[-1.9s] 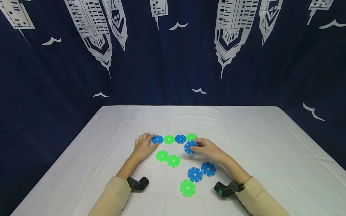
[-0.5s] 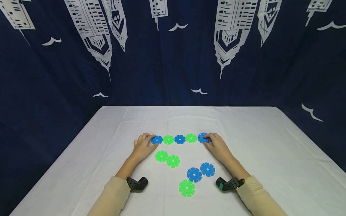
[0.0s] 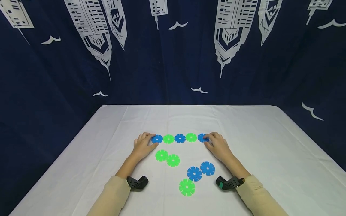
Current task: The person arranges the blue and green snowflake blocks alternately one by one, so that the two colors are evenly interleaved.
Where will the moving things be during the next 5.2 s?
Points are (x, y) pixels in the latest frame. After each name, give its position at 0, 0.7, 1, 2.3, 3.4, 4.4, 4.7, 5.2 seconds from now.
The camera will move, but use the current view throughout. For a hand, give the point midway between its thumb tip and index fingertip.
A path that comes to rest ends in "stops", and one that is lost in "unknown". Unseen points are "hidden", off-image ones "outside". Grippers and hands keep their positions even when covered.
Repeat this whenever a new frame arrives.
right hand: (208, 140) (207, 140) (207, 140) (180, 157) (176, 161) (178, 162) (178, 161) (177, 158)

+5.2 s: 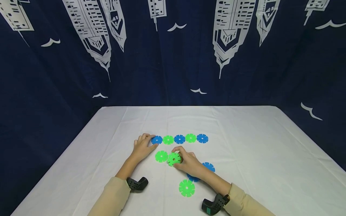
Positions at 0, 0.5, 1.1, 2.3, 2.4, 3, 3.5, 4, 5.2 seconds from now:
green snowflake block: (174, 160) (175, 159) (186, 153) (212, 136) stops
right hand: (177, 158) (177, 157) (188, 150) (217, 132) (218, 132) (220, 137) (219, 138) (218, 138) (211, 134)

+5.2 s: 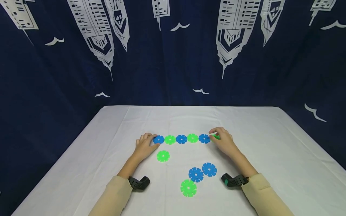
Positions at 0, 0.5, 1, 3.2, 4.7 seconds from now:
blue snowflake block: (196, 175) (196, 175) (196, 175) (192, 161) (219, 137)
right hand: (213, 134) (204, 143) (198, 167) (194, 158) (222, 136)

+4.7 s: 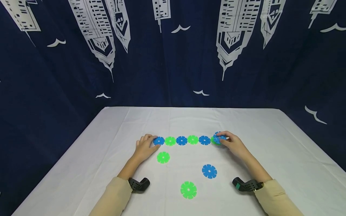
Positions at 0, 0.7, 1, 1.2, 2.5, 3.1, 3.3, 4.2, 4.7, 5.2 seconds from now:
blue snowflake block: (220, 138) (231, 138) (229, 139) stops
right hand: (222, 137) (234, 136) (234, 139) (234, 140) (232, 142) (232, 142) (232, 141) (204, 147) (190, 173) (184, 187)

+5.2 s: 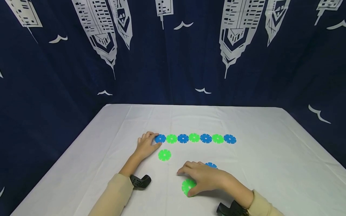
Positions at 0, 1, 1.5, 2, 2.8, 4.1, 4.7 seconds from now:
green snowflake block: (189, 187) (186, 177) (185, 170) (186, 169) (190, 162) (219, 139) (236, 135)
right hand: (185, 185) (187, 180) (186, 172) (186, 166) (191, 159) (221, 134) (239, 130)

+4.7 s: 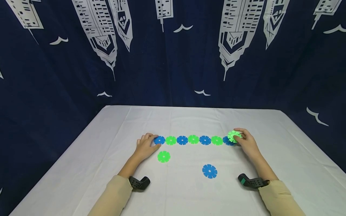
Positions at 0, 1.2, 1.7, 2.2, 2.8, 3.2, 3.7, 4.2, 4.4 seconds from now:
green snowflake block: (235, 137) (243, 139) stops
right hand: (238, 132) (247, 139) (245, 140) (245, 141) (246, 139) (240, 133) (223, 134) (208, 143) (206, 150)

